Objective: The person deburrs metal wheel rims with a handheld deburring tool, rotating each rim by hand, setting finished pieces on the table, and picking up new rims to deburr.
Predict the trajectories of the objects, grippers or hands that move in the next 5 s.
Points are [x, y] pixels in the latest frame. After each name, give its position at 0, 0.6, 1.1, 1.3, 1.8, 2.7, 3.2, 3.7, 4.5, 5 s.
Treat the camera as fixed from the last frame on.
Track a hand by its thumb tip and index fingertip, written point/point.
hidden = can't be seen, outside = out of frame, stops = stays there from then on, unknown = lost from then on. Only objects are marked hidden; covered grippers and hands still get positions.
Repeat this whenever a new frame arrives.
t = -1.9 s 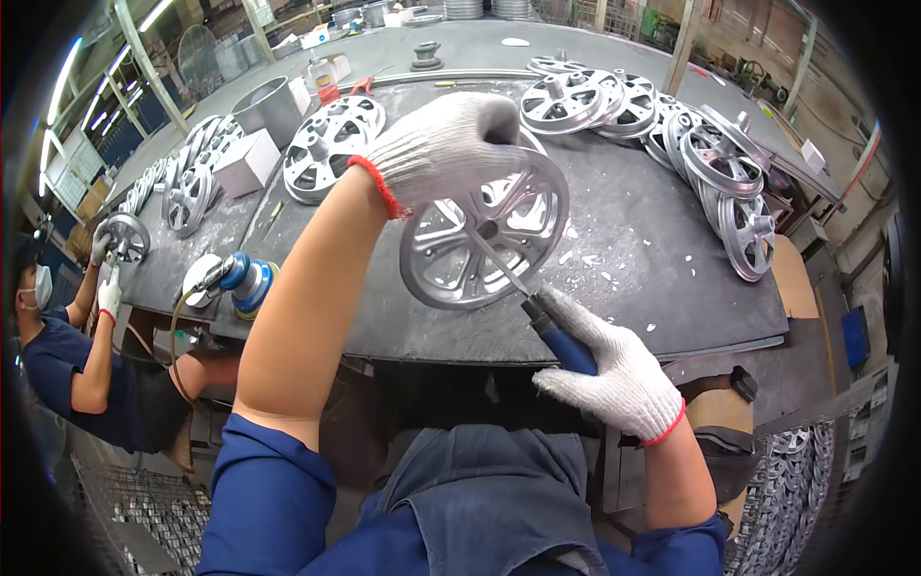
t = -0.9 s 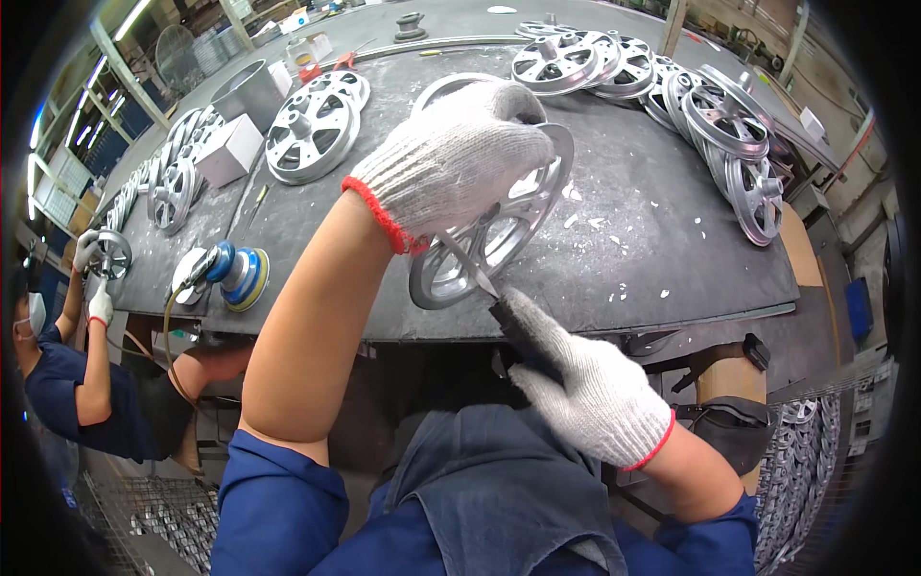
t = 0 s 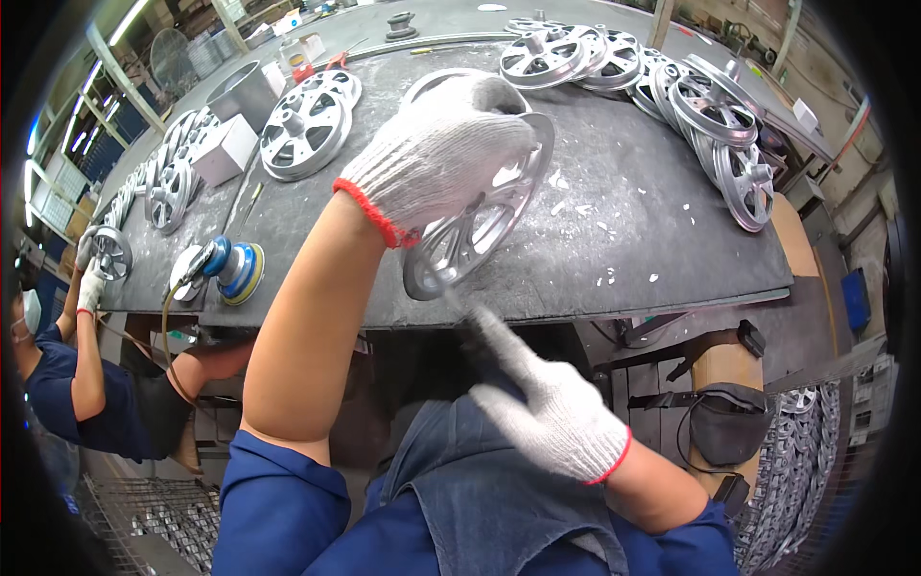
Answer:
silver spoked metal wheel rim: [478, 207] [503, 213] [476, 205] [428, 213] [423, 241] [426, 242] [433, 243] [462, 240] [454, 244] [450, 251]
blue-handled deburring file tool: [481, 340] [525, 307] [524, 364] [547, 377] [560, 370] [619, 379] [547, 406] [557, 341] [525, 349] [514, 354]
left hand: [516, 157]/[527, 135] [517, 168]/[492, 167] [448, 136]/[447, 152] [340, 173]/[375, 173] [339, 231]/[367, 225] [320, 232]/[369, 222] [350, 204]/[395, 209] [397, 168]/[419, 154] [380, 247]/[389, 217] [378, 232]/[392, 220]
right hand: [482, 395]/[480, 301] [539, 355]/[519, 294] [545, 419]/[519, 340] [550, 440]/[535, 388] [545, 432]/[554, 382] [601, 444]/[610, 350] [536, 473]/[544, 385] [541, 389]/[556, 311] [510, 413]/[520, 324] [508, 385]/[504, 320]

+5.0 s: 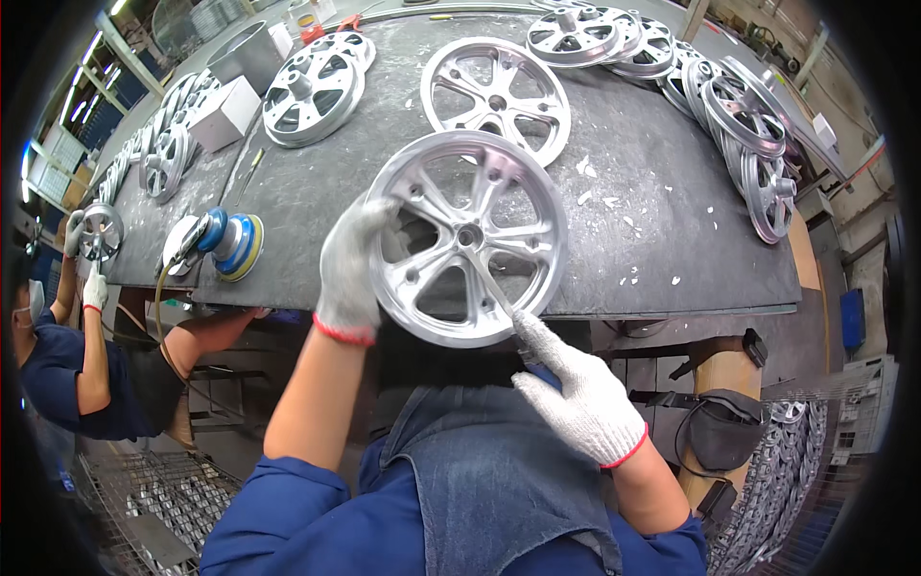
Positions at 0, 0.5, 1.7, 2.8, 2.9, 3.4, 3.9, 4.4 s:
silver spoked metal wheel rim: [468, 236] [461, 245] [456, 245] [461, 241] [459, 241] [458, 254] [451, 265] [464, 256]
blue-handled deburring file tool: [528, 350] [539, 337] [541, 351] [586, 315] [582, 318] [561, 324] [569, 330] [520, 357]
left hand: [390, 211]/[405, 197] [395, 194]/[417, 178] [369, 243]/[372, 200] [374, 199]/[388, 199] [369, 205]/[381, 200] [371, 242]/[394, 201] [380, 194]/[402, 184] [389, 224]/[408, 205]
right hand: [521, 382]/[520, 313] [540, 377]/[534, 308] [526, 415]/[533, 312] [574, 359]/[582, 279] [574, 355]/[580, 286] [561, 356]/[564, 292] [553, 363]/[568, 294] [504, 401]/[516, 315]

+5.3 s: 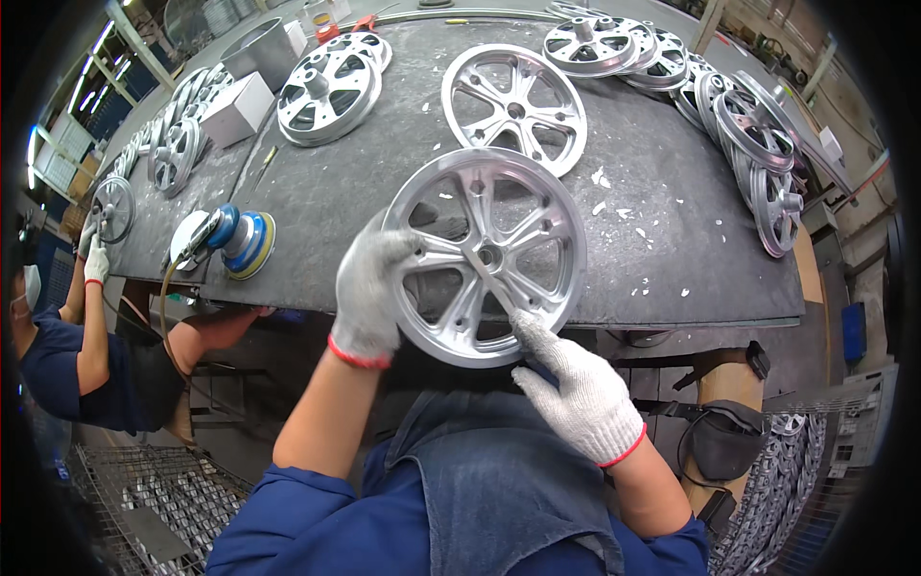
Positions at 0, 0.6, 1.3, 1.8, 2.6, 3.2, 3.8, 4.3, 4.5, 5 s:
silver spoked metal wheel rim: [486, 256] [481, 263] [490, 222] [487, 235] [480, 246] [476, 242] [462, 228] [470, 270] [480, 256] [484, 256]
blue-handled deburring file tool: [528, 346] [503, 374] [523, 399] [527, 336] [496, 389] [537, 389] [568, 355] [560, 364] [570, 361] [586, 336]
left hand: [411, 239]/[430, 210] [400, 235]/[421, 212] [416, 243]/[420, 194] [400, 206]/[418, 197] [414, 196]/[438, 196] [407, 210]/[422, 203] [371, 249]/[401, 229] [396, 290]/[406, 238] [405, 289]/[405, 234] [397, 247]/[411, 209]
right hand: [518, 383]/[517, 316] [500, 409]/[493, 342] [532, 438]/[505, 365] [520, 370]/[523, 308] [489, 411]/[477, 343] [526, 456]/[533, 354] [548, 409]/[567, 321] [552, 399]/[560, 333] [579, 396]/[570, 334] [581, 365]/[590, 303]

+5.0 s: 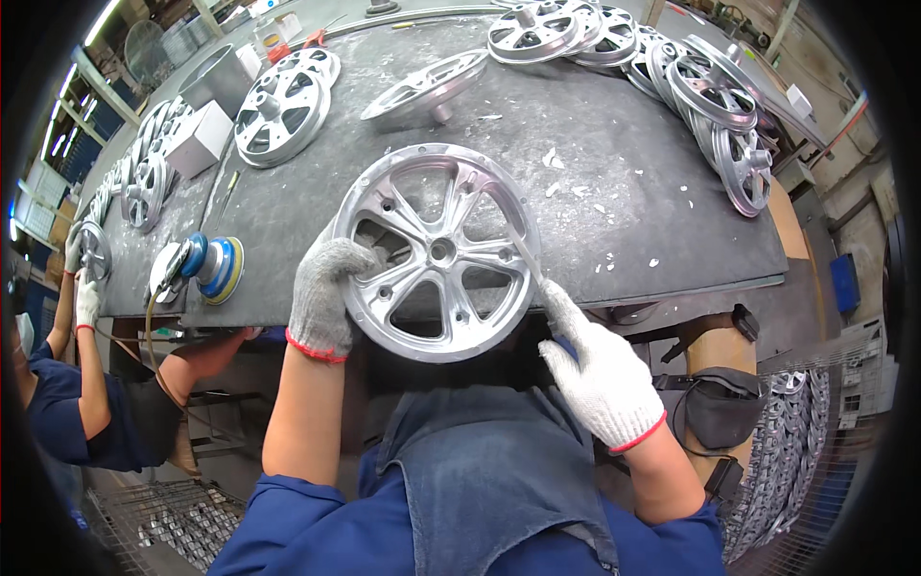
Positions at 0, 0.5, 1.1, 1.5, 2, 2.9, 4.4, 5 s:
silver spoked metal wheel rim: [440, 252] [434, 259] [435, 262] [430, 272] [431, 269] [428, 266] [451, 255] [462, 245]
blue-handled deburring file tool: [554, 318] [529, 326] [505, 335] [511, 330] [542, 323] [542, 333] [523, 347] [514, 326]
left hand: [353, 254]/[366, 216] [343, 263]/[357, 205] [360, 270]/[367, 218] [364, 239]/[391, 214] [352, 238]/[372, 213] [350, 250]/[375, 215] [393, 195]/[418, 195] [380, 229]/[393, 187]
right hand: [553, 348]/[554, 285] [503, 377]/[528, 284] [498, 372]/[495, 300] [503, 362]/[493, 292] [526, 374]/[540, 286] [539, 364]/[533, 301] [516, 373]/[509, 306] [515, 356]/[501, 303]

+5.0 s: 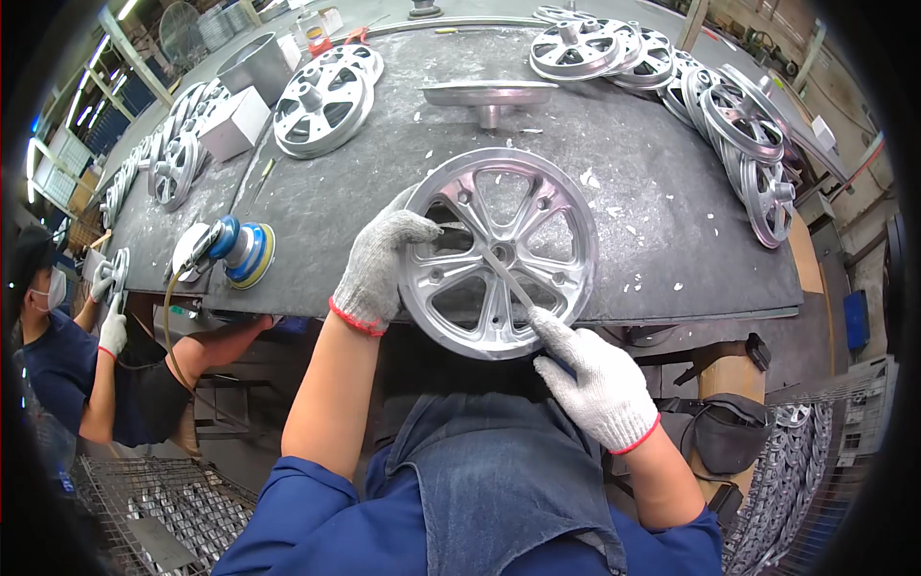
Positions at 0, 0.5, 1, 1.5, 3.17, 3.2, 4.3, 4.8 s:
silver spoked metal wheel rim: [501, 253] [500, 252] [503, 251] [492, 239] [479, 244] [480, 243] [479, 253] [514, 257]
blue-handled deburring file tool: [544, 337] [526, 365] [519, 375] [543, 392] [529, 395] [531, 394] [577, 336] [584, 344]
left hand: [424, 229]/[438, 190] [418, 257]/[426, 210] [439, 207]/[459, 210] [386, 249]/[424, 222] [412, 205]/[435, 198] [413, 208]/[438, 196] [409, 204]/[423, 190] [442, 267]/[448, 204]
right hand: [541, 366]/[534, 313] [526, 395]/[517, 334] [515, 409]/[510, 341] [552, 454]/[531, 366] [528, 444]/[528, 364] [527, 447]/[525, 366] [572, 379]/[575, 310] [575, 368]/[593, 294]

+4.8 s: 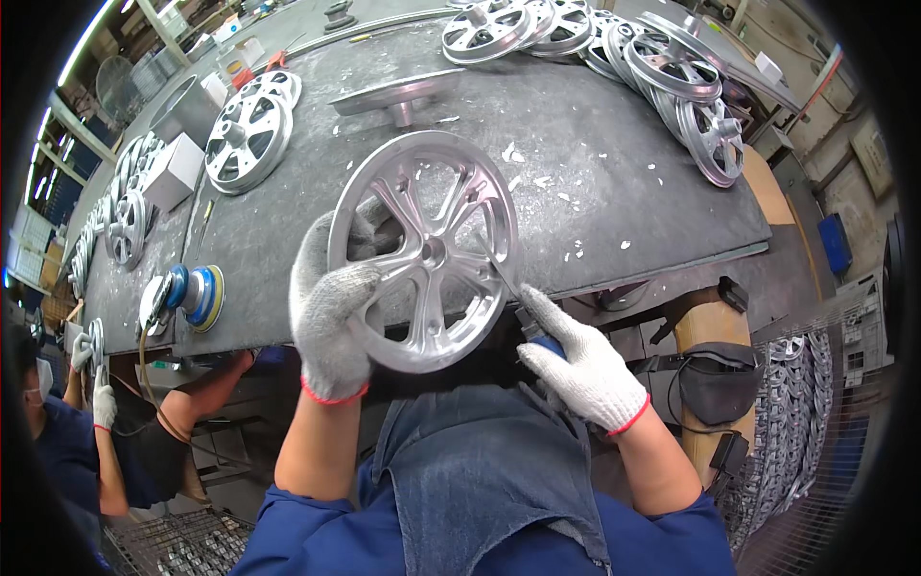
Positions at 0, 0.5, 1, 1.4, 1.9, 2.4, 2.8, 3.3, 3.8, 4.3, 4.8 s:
silver spoked metal wheel rim: [430, 252] [433, 252] [432, 254] [430, 257] [424, 263] [427, 263] [426, 262] [421, 269] [429, 254] [435, 253] [425, 255]
blue-handled deburring file tool: [530, 324] [548, 309] [550, 309] [504, 335] [503, 326] [551, 308] [542, 315] [519, 321] [506, 330] [493, 334] [480, 359]
left hand: [356, 277]/[360, 214] [373, 304]/[365, 263] [352, 213]/[370, 185] [353, 251]/[373, 215] [334, 213]/[360, 188] [342, 246]/[359, 226] [348, 251]/[362, 215] [328, 287]/[349, 236] [356, 269]/[362, 220] [340, 233]/[365, 214] [330, 270]/[359, 223]
right hand: [526, 350]/[529, 272] [542, 332]/[541, 269] [536, 339]/[549, 270] [499, 364]/[501, 301] [484, 372]/[493, 285] [539, 349]/[543, 272] [536, 343]/[532, 281] [495, 394]/[517, 282] [490, 395]/[496, 288] [489, 369]/[473, 305] [472, 403]/[464, 322]

